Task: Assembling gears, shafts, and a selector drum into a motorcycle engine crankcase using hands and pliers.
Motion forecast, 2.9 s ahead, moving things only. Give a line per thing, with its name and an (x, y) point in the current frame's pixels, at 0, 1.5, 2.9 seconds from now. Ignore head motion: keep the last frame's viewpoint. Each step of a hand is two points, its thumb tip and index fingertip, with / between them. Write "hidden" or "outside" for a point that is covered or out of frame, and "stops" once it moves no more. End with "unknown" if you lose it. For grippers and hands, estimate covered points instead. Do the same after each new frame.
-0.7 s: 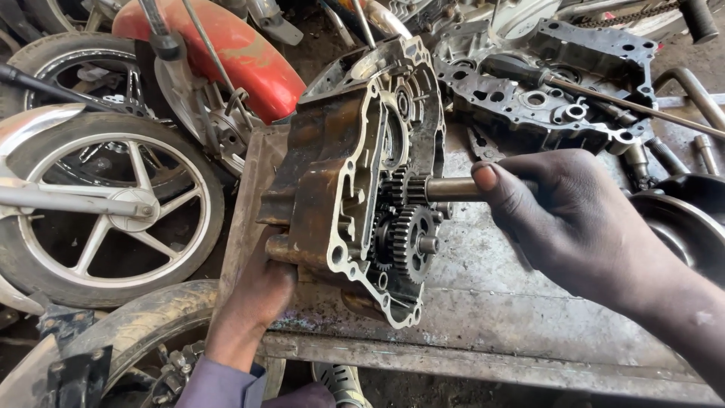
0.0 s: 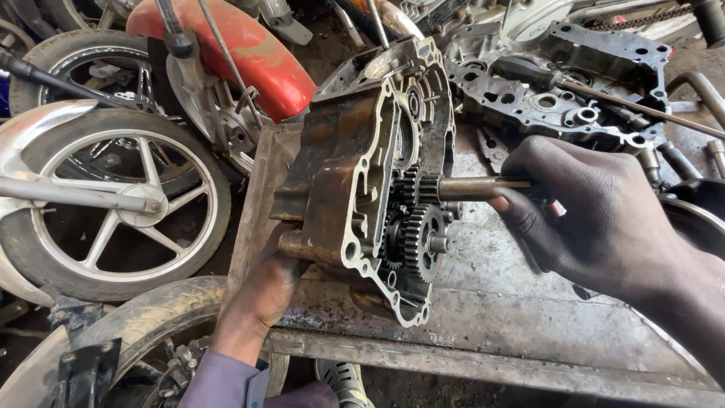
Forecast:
left hand: (300, 221)/(312, 212) (323, 234)/(336, 216) (314, 232)/(349, 216)
right hand: (492, 202)/(510, 193) (498, 187)/(515, 193) (453, 228)/(448, 219)

